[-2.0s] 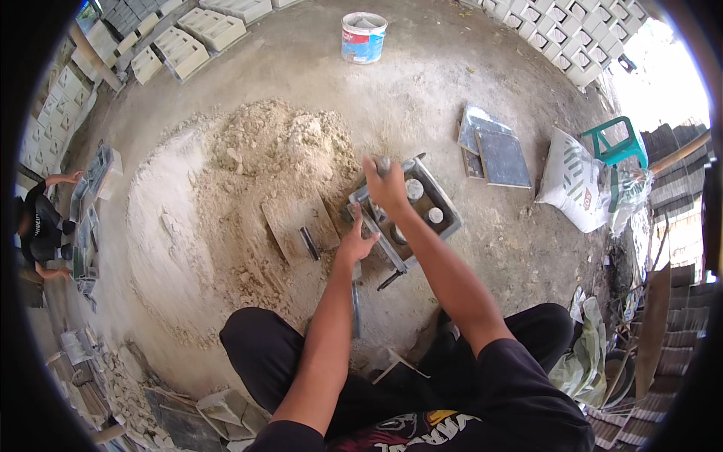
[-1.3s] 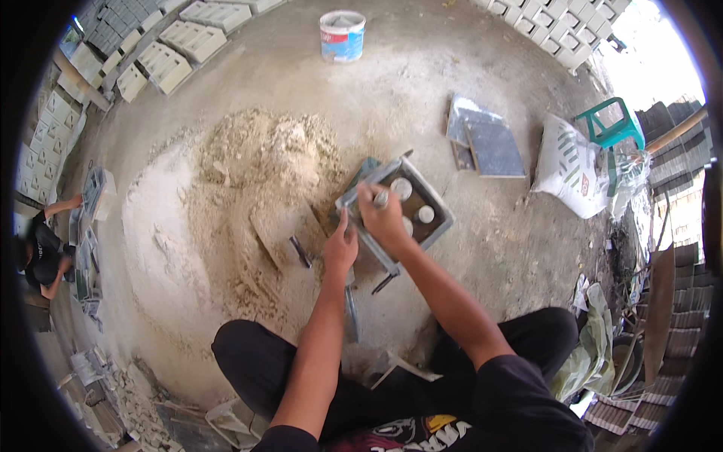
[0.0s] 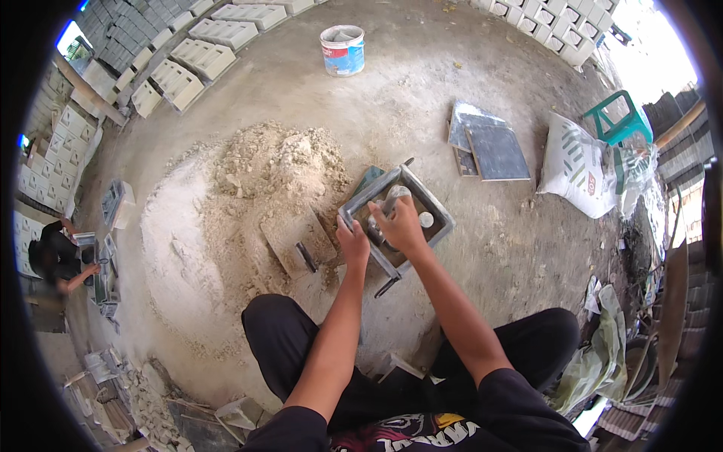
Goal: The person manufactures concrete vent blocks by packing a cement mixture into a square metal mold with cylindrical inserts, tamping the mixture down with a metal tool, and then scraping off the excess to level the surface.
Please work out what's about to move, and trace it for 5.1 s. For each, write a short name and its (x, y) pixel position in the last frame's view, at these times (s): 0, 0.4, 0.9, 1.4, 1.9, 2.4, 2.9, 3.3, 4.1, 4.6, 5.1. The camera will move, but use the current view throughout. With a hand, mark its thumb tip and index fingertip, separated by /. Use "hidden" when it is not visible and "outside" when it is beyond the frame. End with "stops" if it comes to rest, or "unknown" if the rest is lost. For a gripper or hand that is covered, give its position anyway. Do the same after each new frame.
metal tamping hammer: (390, 203) (397, 218) stops
dark square board: (398, 373) (398, 373) (398, 373) (398, 373) (398, 373) (398, 373) (398, 373) (398, 373) (398, 373) (400, 393) (420, 396)
concrete vent block: (386, 364) (386, 364) (386, 364) (386, 364) hidden hidden hidden hidden hidden hidden (385, 379)
left hand: (353, 221)/(341, 215) (362, 248)/(351, 235) (365, 258)/(365, 251) (360, 180)/(361, 165) unknown
right hand: (375, 204)/(385, 206) (392, 214)/(401, 213) (418, 229)/(426, 243) (495, 159)/(489, 180) outside unknown

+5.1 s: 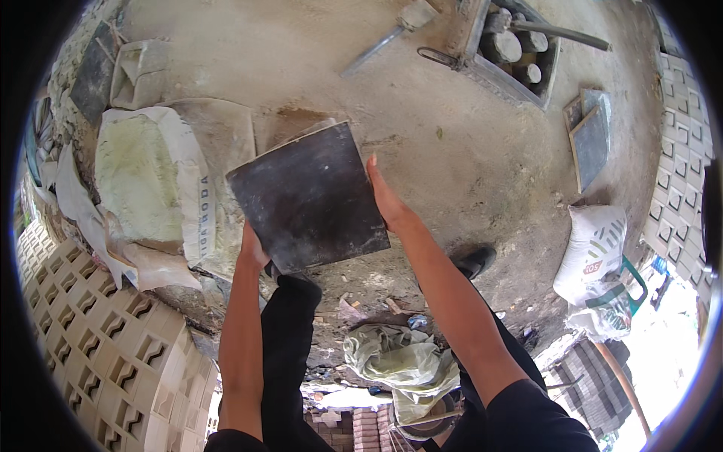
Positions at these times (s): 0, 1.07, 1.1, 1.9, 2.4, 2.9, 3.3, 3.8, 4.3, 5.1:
square metal mold with cylindrical inserts: (514, 47) (514, 47) (514, 47) (514, 47) (514, 47) (514, 47) (514, 47) (507, 48) (507, 38) (504, 30)
dark square board: (311, 198) (503, 187) (502, 187) (490, 218) (518, 192) stops
concrete vent block: (311, 133) (504, 131) (502, 130) (492, 157) stops
green base plate: (512, 7) (512, 7) (512, 7) (512, 7) (512, 7) (512, 7) (512, 7) (512, 7) (512, 7) outside
left hand: (252, 205)/(276, 200) (440, 154)/(437, 167) (439, 154)/(442, 167) (418, 197)/(417, 202) (431, 198)/(395, 185) (486, 93)/(456, 89) (459, 32)/(439, 42) (457, 24)/(443, 38) (456, 34)/(443, 53) (452, 14)/(443, 31)
right hand: (375, 158)/(352, 171) (548, 186)/(522, 185) (547, 186)/(523, 184) (519, 212)/(505, 215) (533, 205)/(535, 202) (581, 184)/(575, 191) (553, 94)/(542, 104) (538, 77)/(533, 92) (542, 51)/(539, 67) (540, 46)/(538, 56)

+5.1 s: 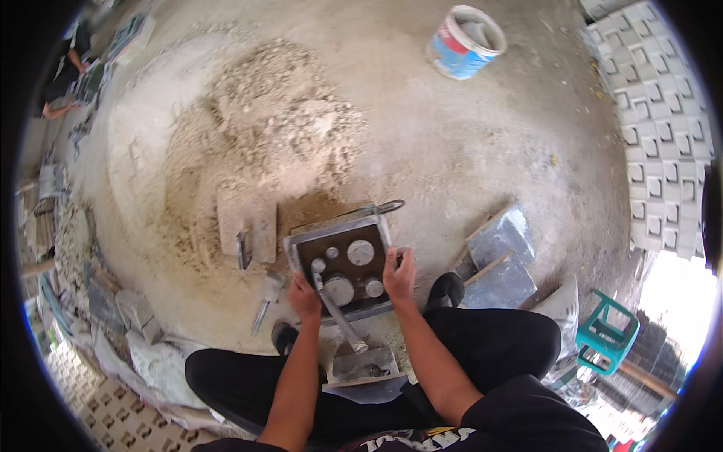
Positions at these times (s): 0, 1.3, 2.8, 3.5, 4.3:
metal tamping hammer: (337, 313) (376, 292) (380, 302) (376, 315) (413, 313)
left hand: (299, 269)/(305, 273) (301, 257)/(309, 262) (307, 257)/(307, 265) stops
right hand: (392, 248)/(396, 254) (388, 233)/(394, 272) (368, 289)/(378, 309) (359, 301)/(367, 315) (441, 274)/(443, 309)

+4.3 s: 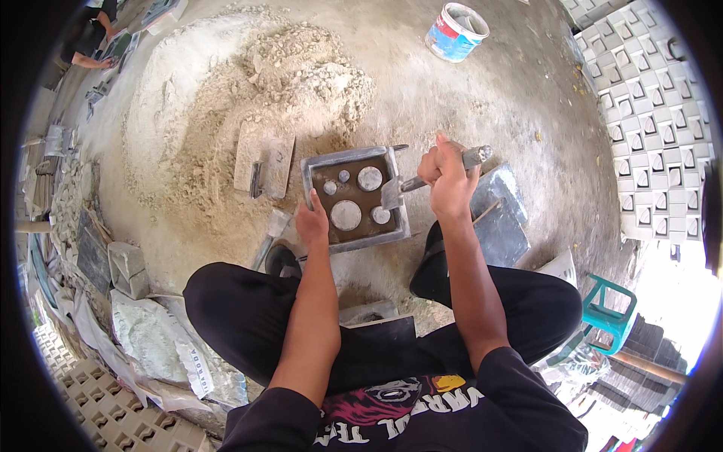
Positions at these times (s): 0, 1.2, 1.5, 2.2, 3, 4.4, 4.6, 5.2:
metal tamping hammer: (424, 179) (400, 136) (395, 148) (391, 146) (359, 145) (329, 152) (340, 157) (345, 160)
left hand: (314, 191)/(309, 203) (313, 191)/(309, 206) (314, 192)/(311, 209) (313, 193)/(310, 211) (313, 191)/(310, 210) (295, 200)/(306, 208) (295, 202)/(306, 211) (303, 198)/(312, 205)
right hand: (444, 138)/(449, 174) (394, 107)/(399, 131) (387, 131)/(396, 154) (383, 142)/(383, 147) (332, 134)/(345, 147) (311, 137)/(319, 158) (317, 133)/(324, 158) (328, 131)/(336, 157)

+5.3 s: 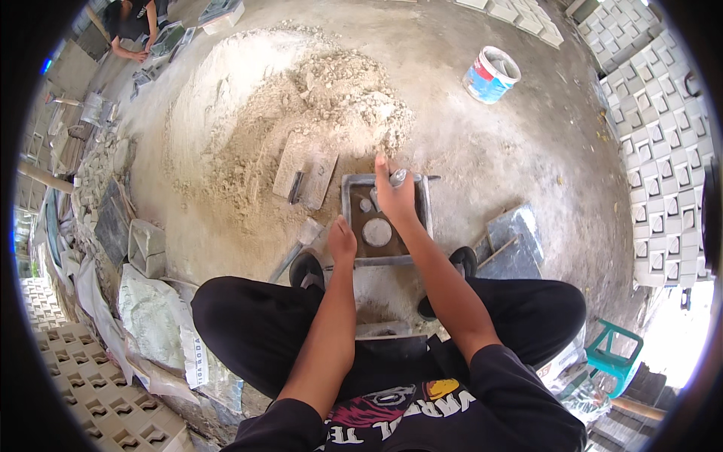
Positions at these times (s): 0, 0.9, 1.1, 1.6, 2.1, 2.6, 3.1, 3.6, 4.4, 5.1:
metal tamping hammer: (389, 188) (387, 195) (396, 192) (369, 208) (364, 196) (369, 201) (394, 203) (393, 238) (382, 241) (384, 229)
right hand: (375, 158)/(378, 184) (375, 171)/(377, 190) (395, 161)/(391, 188) (354, 181)/(363, 201) (340, 168)/(352, 198) (348, 172)/(356, 200) (385, 175)/(388, 201) (385, 221)/(393, 244) (371, 223)/(379, 244) (375, 206)/(379, 229)

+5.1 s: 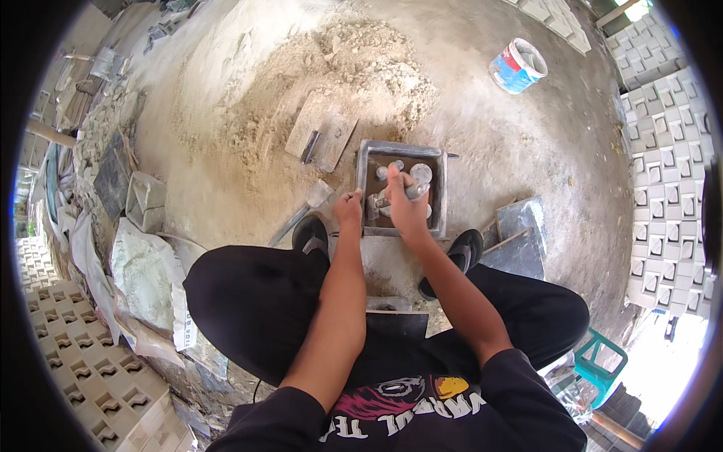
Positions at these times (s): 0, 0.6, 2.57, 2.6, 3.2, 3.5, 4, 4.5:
metal tamping hammer: (398, 197) (387, 156) (422, 134) (424, 136) (430, 148) (419, 152) (423, 165) (432, 172)
right hand: (391, 171)/(392, 195) (382, 128)/(381, 152) (425, 102)/(424, 126) (427, 105)/(425, 129) (430, 120)/(433, 141) (409, 129)/(413, 146) (415, 148)/(415, 150) (424, 172)/(425, 167)

